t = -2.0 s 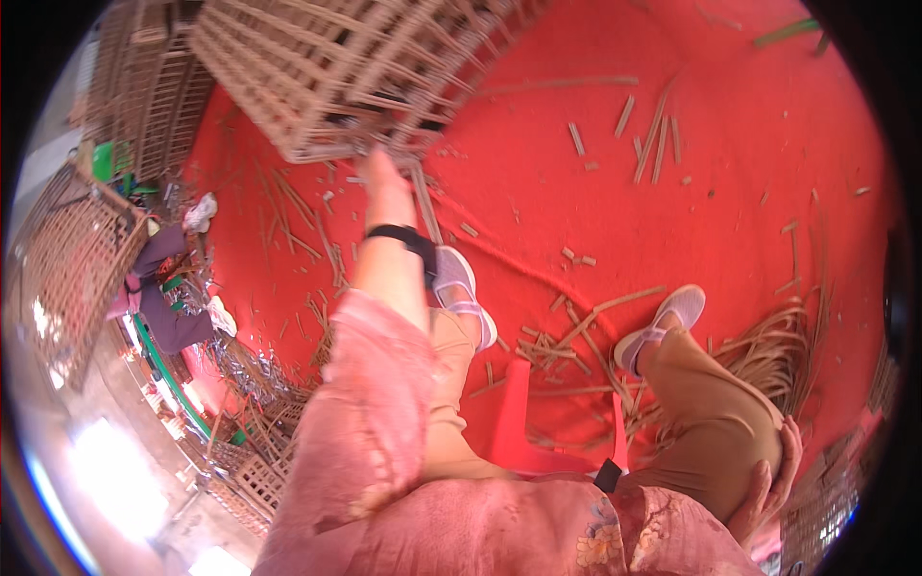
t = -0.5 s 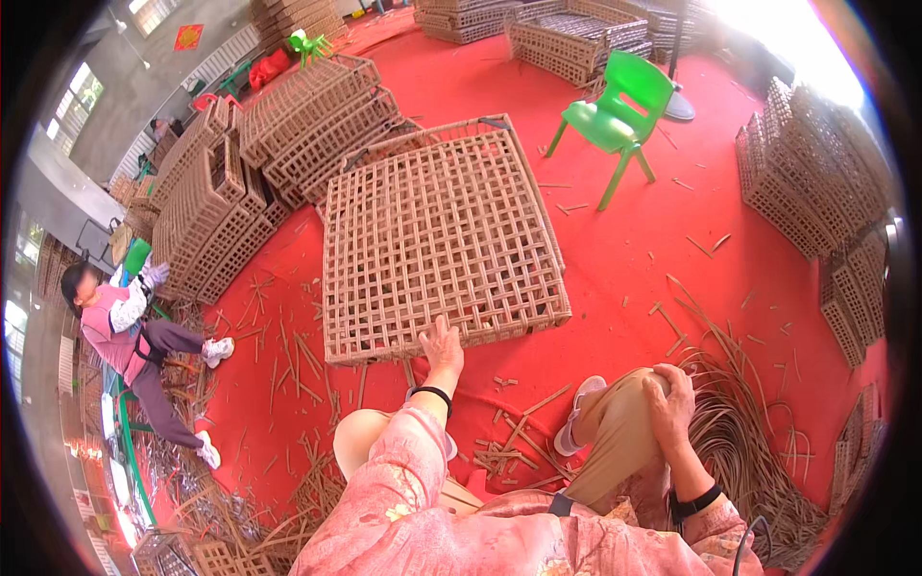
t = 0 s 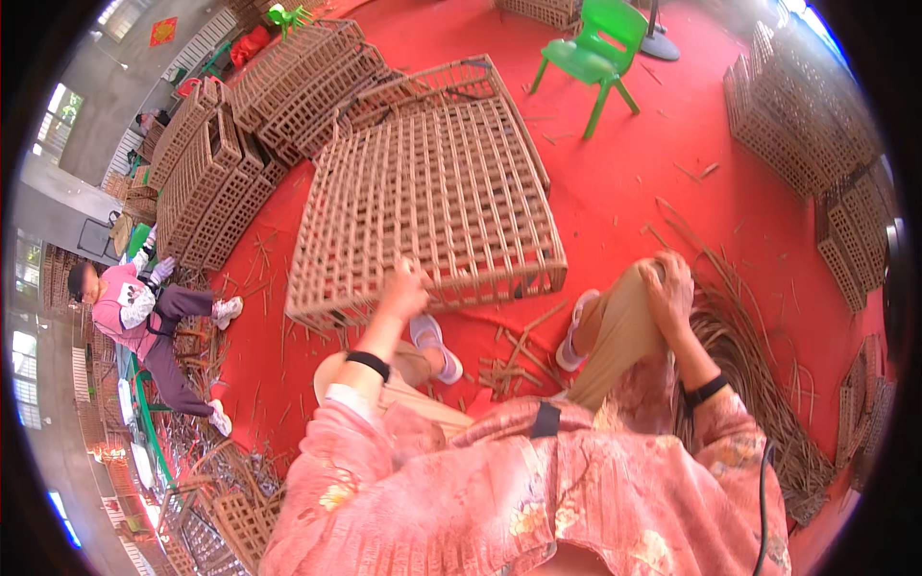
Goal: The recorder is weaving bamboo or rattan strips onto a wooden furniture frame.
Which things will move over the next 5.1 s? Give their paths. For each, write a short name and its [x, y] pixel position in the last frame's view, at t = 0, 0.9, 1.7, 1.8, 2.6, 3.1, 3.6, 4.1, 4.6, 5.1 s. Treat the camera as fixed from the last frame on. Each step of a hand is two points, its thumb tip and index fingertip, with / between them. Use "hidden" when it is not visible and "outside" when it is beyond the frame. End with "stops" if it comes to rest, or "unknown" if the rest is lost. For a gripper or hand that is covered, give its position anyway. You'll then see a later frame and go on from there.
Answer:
woven rattan lattice frame: [421, 216] [469, 380] [543, 230] [541, 233] [547, 302] [538, 296] [537, 322] [547, 326] [559, 284] [534, 315]
bunch of long rattan strips: hidden hidden hidden hidden hidden hidden hidden [699, 362] [786, 388] [679, 375]
left hand: [421, 293]/[425, 284] [401, 409]/[401, 383] [561, 199]/[546, 194] [563, 204]/[546, 190] [547, 292]/[547, 277] [534, 284]/[530, 263] [553, 285]/[521, 257] [551, 281]/[539, 252] [549, 265]/[548, 247] [628, 404]/[634, 363]
right hand: [645, 270]/[658, 255] [641, 315]/[628, 301] [691, 149]/[687, 144] [694, 161]/[699, 152] [731, 271]/[720, 269] [689, 367]/[692, 368] [695, 358]/[691, 366] [705, 354]/[701, 354] [828, 385]/[831, 360] [730, 374]/[724, 349]

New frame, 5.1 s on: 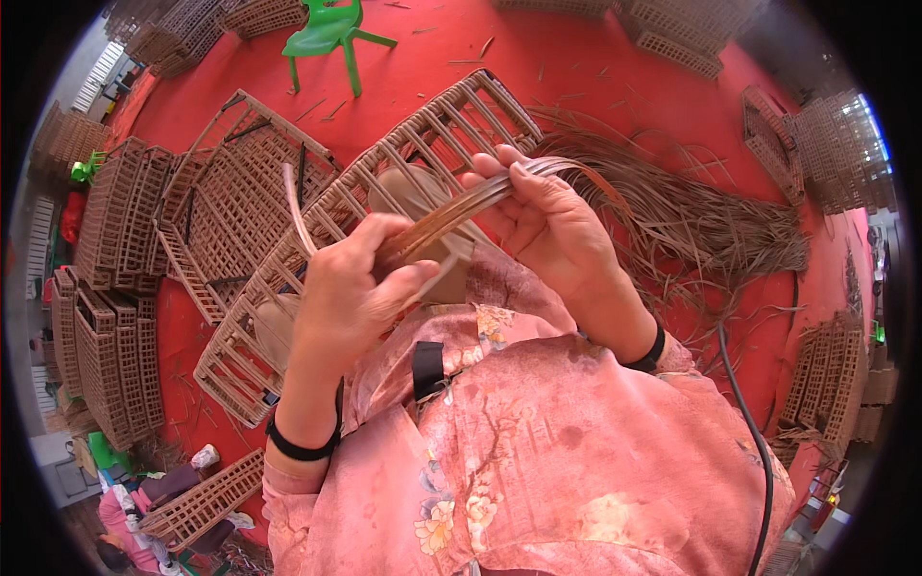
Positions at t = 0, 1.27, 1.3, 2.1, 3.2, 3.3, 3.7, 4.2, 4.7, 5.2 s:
woven rattan lattice frame: [353, 230] [353, 230] [353, 230] [353, 230] [353, 230] [353, 230] [353, 230] [363, 251] [357, 248] [367, 259]
bunch of long rattan strips: [461, 209] [345, 310] [342, 312] [356, 323] [353, 319] [357, 321] [421, 271] [537, 112] [530, 121] [530, 143]
left hand: [428, 269]/[407, 232] [313, 358]/[308, 340] [305, 360]/[302, 341] [289, 337]/[289, 317] [304, 344]/[307, 332] [316, 342]/[310, 327] [274, 349]/[269, 336] [223, 409]/[225, 405] [186, 389]/[190, 386] [175, 394]/[179, 390]
right hand: [523, 169]/[500, 154] [422, 291]/[405, 283] [425, 287]/[407, 279] [433, 259]/[406, 255] [406, 310]/[372, 275] [390, 313]/[361, 271] [427, 268]/[419, 275] [534, 96]/[524, 100] [531, 119]/[521, 121] [535, 147]/[520, 147]

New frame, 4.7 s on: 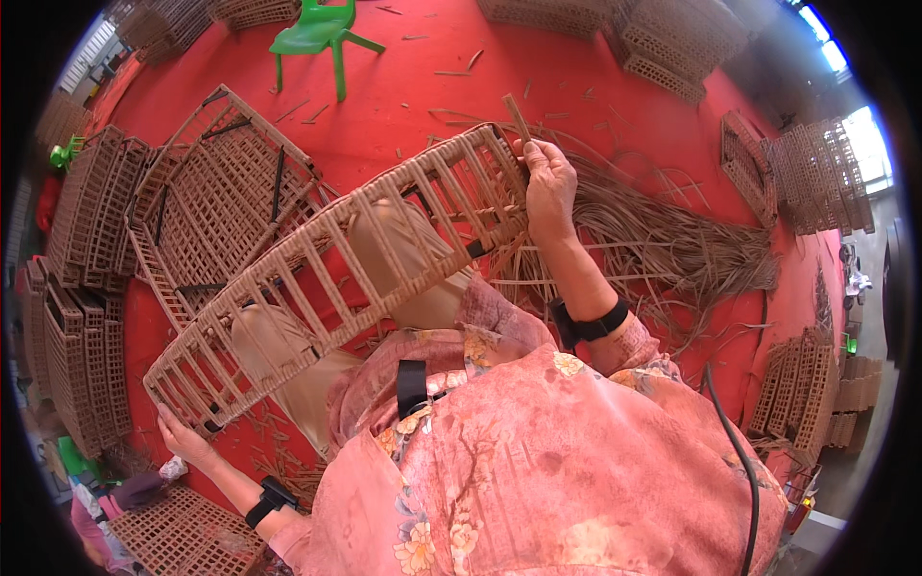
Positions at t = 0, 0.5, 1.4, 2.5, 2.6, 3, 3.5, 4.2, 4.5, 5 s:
woven rattan lattice frame: [343, 266] [346, 283] [341, 293] stops
bunch of long rattan strips: [527, 144] [528, 168] [540, 189] [516, 196] [515, 197] [499, 198] [499, 205] [472, 210] [457, 221] [445, 225]
left hand: [159, 407]/[162, 401] [148, 411]/[151, 405] [422, 245]/[424, 231] [479, 201]/[468, 202] [467, 204]/[458, 203] [439, 221]/[434, 202] [445, 234]/[444, 214] [394, 255]/[389, 235] [384, 265]/[375, 249] [361, 281]/[360, 267]
right hand: [529, 143]/[517, 144] [534, 173]/[517, 172] [556, 195]/[552, 192] [538, 191]/[534, 197] [555, 188]/[551, 192] [538, 183]/[537, 187] [548, 183]/[547, 189] [541, 180]/[539, 182] [561, 175]/[556, 180] [557, 174]/[553, 175]

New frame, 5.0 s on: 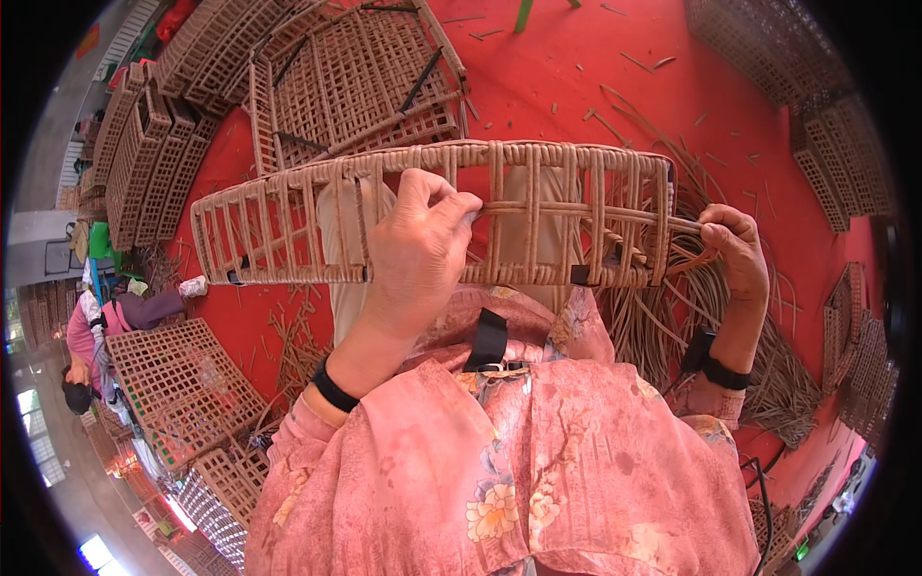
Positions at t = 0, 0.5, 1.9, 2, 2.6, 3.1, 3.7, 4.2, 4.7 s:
bunch of long rattan strips: [576, 210] [558, 209] [466, 230] [465, 230] [425, 219] [395, 213] [366, 217] [359, 212] [344, 205]
left hand: [465, 218]/[472, 204] [439, 217]/[444, 188] [389, 212]/[390, 182] [393, 217]/[394, 178] [360, 216]/[358, 204] [331, 213]/[329, 191] [300, 216]/[300, 207] [293, 219]/[283, 202] [288, 202]/[281, 189]
right hand: [703, 227]/[698, 225] [685, 223]/[681, 213] [512, 251]/[511, 260] [512, 252]/[510, 259] [474, 231]/[478, 228] [435, 215]/[448, 217] [426, 232]/[441, 223] [417, 231]/[419, 167] [409, 226]/[395, 163]

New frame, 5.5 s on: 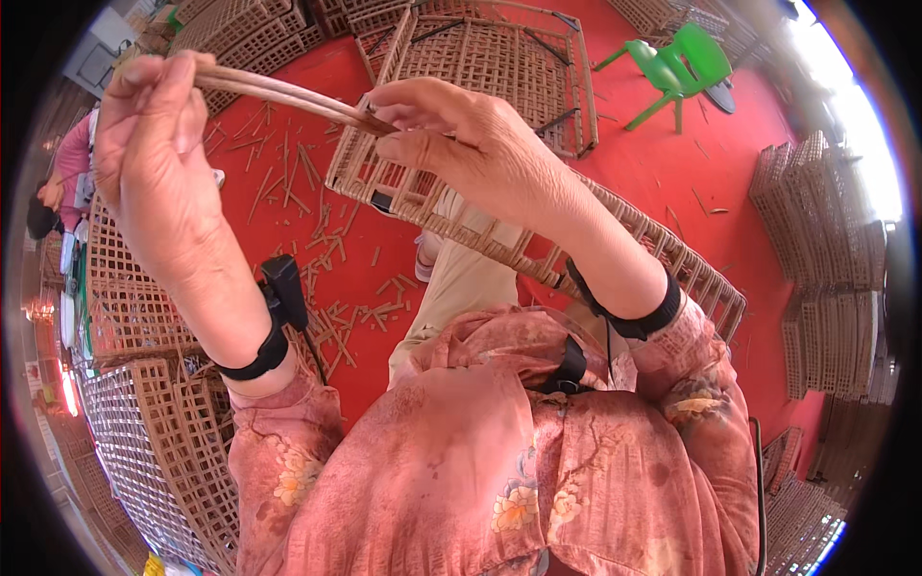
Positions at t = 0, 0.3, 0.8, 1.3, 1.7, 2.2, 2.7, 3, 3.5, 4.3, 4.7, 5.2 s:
woven rattan lattice frame: [530, 223] [530, 223] [530, 223] [530, 223] [530, 223] [530, 223] [530, 223] [530, 223] [530, 223] [599, 158] [655, 163] [633, 156]
bunch of long rattan strips: [303, 98] [462, 183] [454, 186] [429, 172] [416, 164] [407, 156] [404, 153] [384, 150] [393, 151] [591, 74] [694, 88] [646, 59]
left hand: [193, 71]/[186, 60] [421, 147]/[419, 140] [413, 164]/[406, 145] [386, 151]/[383, 148] [372, 153]/[379, 142] [345, 149]/[377, 99] [356, 142]/[372, 114] [335, 116]/[336, 111] [236, 103]/[225, 89] [589, 45]/[528, 35] [672, 75]/[646, 48] [639, 24]/[588, 77]
right hand: [405, 149]/[404, 106] [486, 216]/[490, 221] [479, 212]/[486, 215] [445, 187]/[468, 197] [427, 179]/[451, 188] [430, 171]/[451, 177] [433, 176]/[446, 181] [411, 187]/[424, 174] [510, 345]/[499, 323] [737, 245]/[713, 220] [746, 187]/[732, 177] [736, 188]/[722, 177]

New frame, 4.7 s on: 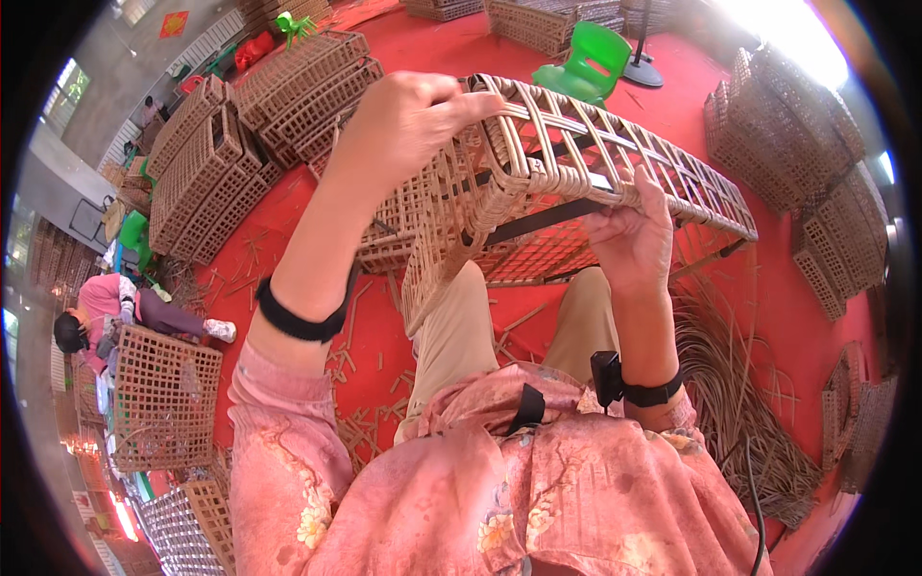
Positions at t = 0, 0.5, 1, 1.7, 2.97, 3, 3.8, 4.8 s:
woven rattan lattice frame: [562, 194] [545, 197] [529, 206] [571, 244] [483, 289] [481, 291] [475, 292] [507, 290]
bunch of long rattan strips: [533, 115] [466, 125] [462, 131] [530, 235] [485, 286] [482, 288] [476, 284] [446, 284]
left hand: [495, 123]/[473, 109] [425, 110]/[432, 169] [426, 138]/[421, 181] [395, 320]/[395, 331] [336, 291]/[349, 286] [332, 293]/[346, 287] [294, 281]/[289, 271] [294, 277]/[293, 267]
right hand: [644, 170]/[626, 170] [634, 178]/[615, 176] [657, 171]/[634, 169] [733, 198]/[709, 182] [399, 319]/[370, 333] [394, 319]/[366, 338] [415, 379]/[411, 380] [472, 313]/[472, 292]

